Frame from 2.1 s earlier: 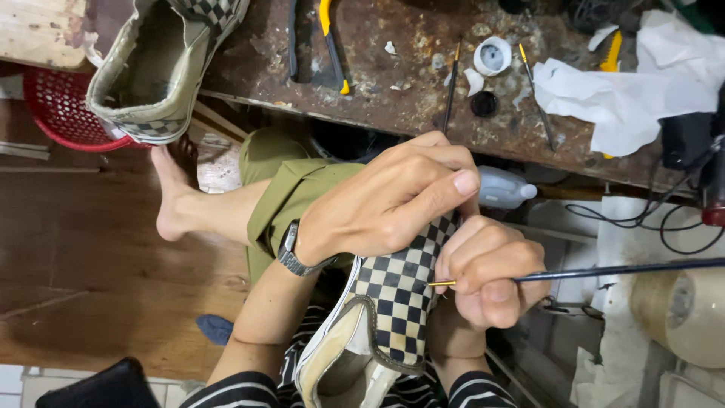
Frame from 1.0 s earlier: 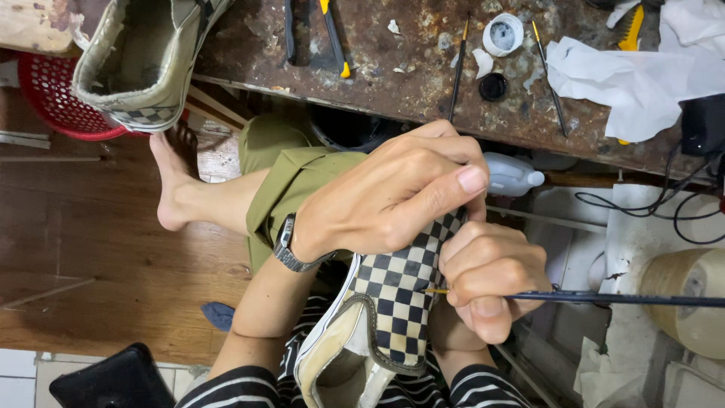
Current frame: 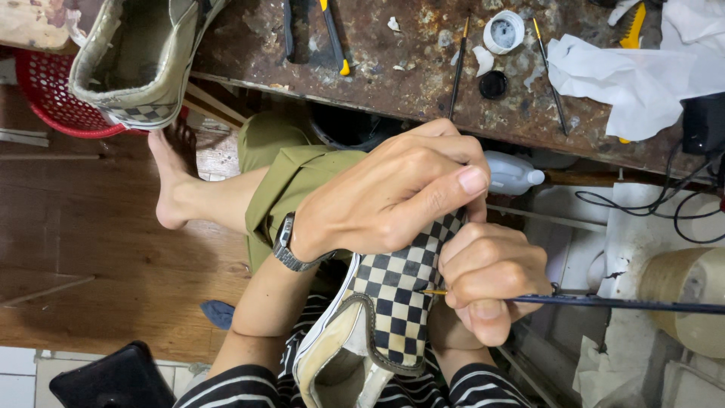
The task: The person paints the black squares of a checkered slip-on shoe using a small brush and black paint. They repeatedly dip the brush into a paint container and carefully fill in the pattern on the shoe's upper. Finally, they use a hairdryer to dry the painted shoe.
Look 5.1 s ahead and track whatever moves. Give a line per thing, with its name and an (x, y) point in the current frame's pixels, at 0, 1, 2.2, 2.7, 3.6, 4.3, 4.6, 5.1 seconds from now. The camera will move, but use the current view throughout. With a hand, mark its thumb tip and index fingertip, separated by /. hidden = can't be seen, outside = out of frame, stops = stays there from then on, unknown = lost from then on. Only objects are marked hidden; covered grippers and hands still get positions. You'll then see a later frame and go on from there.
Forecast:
long dark blue paintbrush: (581, 300) (582, 301) (581, 300) (584, 297) (584, 296) (612, 127) (619, 83) (601, 76)
left hand: (477, 185)/(475, 233) (478, 185)/(474, 233) (476, 183)/(466, 230) (479, 183)/(460, 230) (479, 183)/(476, 231) (477, 178)/(487, 236) (483, 168)/(487, 234) (483, 170)/(487, 234)
right hand: (477, 300)/(452, 302) (478, 301)/(451, 302) (476, 293)/(453, 295) (479, 292)/(455, 291) (479, 290)/(454, 294) (649, 201)/(676, 167) (554, 84)/(530, 91) (543, 81)/(522, 88)

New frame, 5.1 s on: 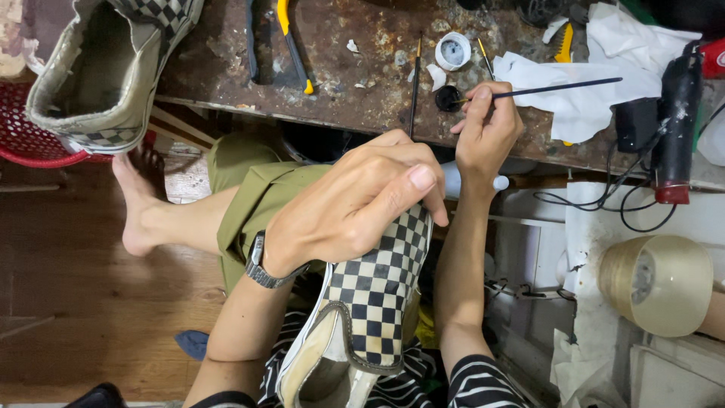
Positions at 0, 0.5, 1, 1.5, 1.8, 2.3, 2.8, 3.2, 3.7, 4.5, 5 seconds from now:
long dark blue paintbrush: (537, 91) (577, 269) (539, 301) (538, 303) (539, 302) (541, 300) (541, 301) (540, 302) (539, 305) stops
right hand: (489, 96)/(472, 104) (507, 272)/(496, 287) (458, 303)/(432, 303) (454, 304)/(427, 301) (454, 302)/(428, 304) (456, 301)/(430, 302) (458, 303)/(431, 302) (458, 302)/(430, 300) (454, 301)/(429, 298) (454, 307)/(429, 303) (458, 307)/(430, 304)

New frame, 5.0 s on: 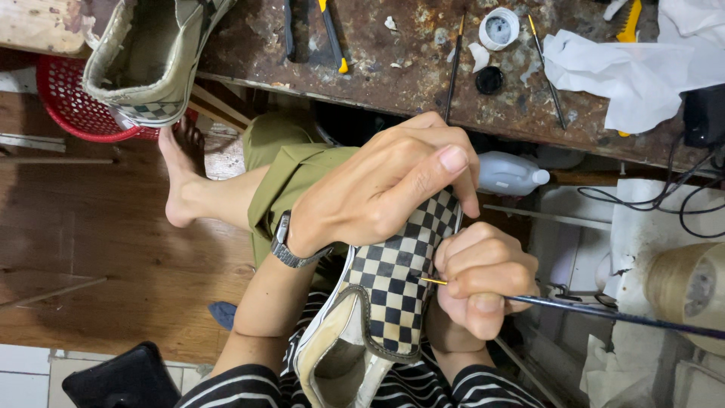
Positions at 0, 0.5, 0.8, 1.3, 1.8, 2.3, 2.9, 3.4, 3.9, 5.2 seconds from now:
checkered slip-on shoe: (382, 286) (383, 287) (414, 284) (420, 251) (389, 233) (400, 218) (408, 214) (415, 212) (407, 206) (411, 205)
long dark blue paintbrush: (578, 307) (586, 303) (654, 233) (604, 70) (582, 66) (723, 214) (578, 271) (559, 301) (526, 305) (544, 306)
left hand: (460, 160)/(475, 226) (462, 159)/(475, 224) (417, 156)/(462, 197) (306, 205)/(396, 164) (285, 182)/(378, 154) (340, 185)/(404, 157) (357, 174)/(420, 160) (365, 176)/(425, 159) stops
right hand: (486, 298)/(455, 294) (493, 298)/(462, 292) (603, 218)/(575, 209) (543, 79)/(526, 82) (533, 74)/(517, 78) (642, 185)/(630, 172) (506, 249)/(572, 238) (504, 273)/(592, 296) (470, 255)/(514, 284) (475, 254)/(525, 283)

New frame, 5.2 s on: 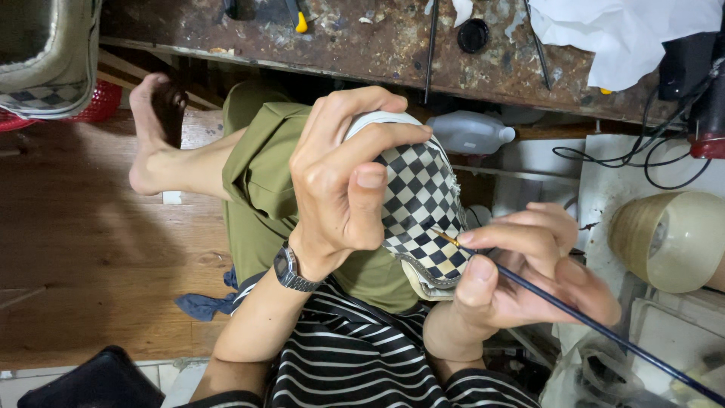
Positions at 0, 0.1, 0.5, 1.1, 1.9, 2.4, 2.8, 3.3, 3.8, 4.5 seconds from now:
right hand: (492, 258)/(551, 285) (494, 257)/(558, 275) (493, 260)/(557, 281) (488, 261)/(555, 275) (497, 257)/(568, 273) (496, 255)/(568, 269) (494, 261)/(560, 275) (497, 256)/(566, 268) (496, 263)/(559, 275) (492, 259)/(561, 265)

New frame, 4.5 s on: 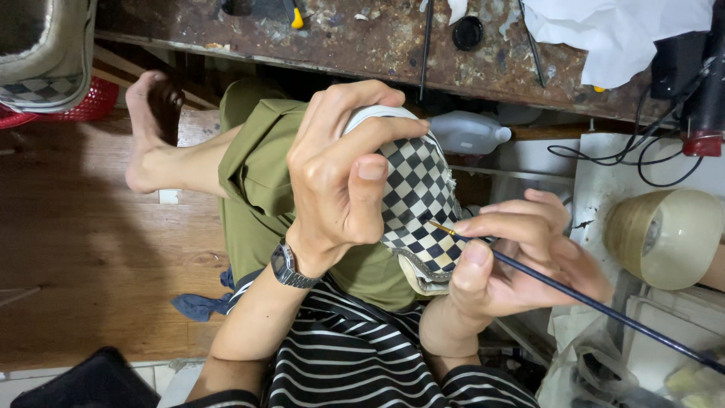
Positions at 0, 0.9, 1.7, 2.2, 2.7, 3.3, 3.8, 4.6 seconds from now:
checkered slip-on shoe: (415, 205) (415, 205) (418, 206) (431, 221) (431, 190) (435, 187) (442, 184) (441, 181)
long dark blue paintbrush: (578, 296) (582, 295) (584, 294) (607, 61) (584, 19) (691, 120) (601, 272) (605, 250)
left hand: (366, 170)/(422, 137) (368, 170)/(423, 137) (372, 174)/(424, 137) (364, 177)/(417, 139) (373, 147)/(423, 123) (387, 148)/(427, 122) (403, 154)/(435, 127) (400, 152)/(434, 125)
right hand: (487, 251)/(554, 256) (490, 249)/(555, 256) (506, 247)/(575, 263) (549, 50)/(606, 30) (521, 23)/outside (657, 116)/(640, 97) (543, 253)/(521, 245) (549, 238)/(523, 227)

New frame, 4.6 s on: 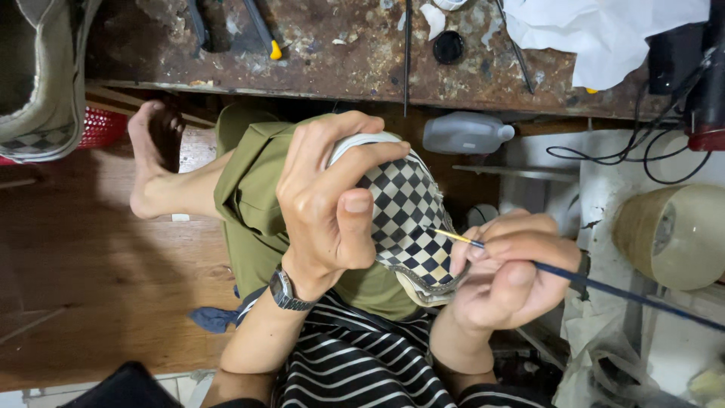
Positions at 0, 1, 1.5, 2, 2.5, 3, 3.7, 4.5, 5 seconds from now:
long dark blue paintbrush: (579, 279) (559, 297) (560, 297) (560, 297) (560, 298) (560, 300) (563, 292) stops
right hand: (521, 268)/(501, 252) (497, 275)/(474, 263) (496, 273)/(474, 260) (497, 274)/(475, 261) (499, 273)/(474, 261) (497, 274)/(473, 262) (502, 266)/(478, 258) (500, 273)/(474, 260) (504, 268)/(480, 258)

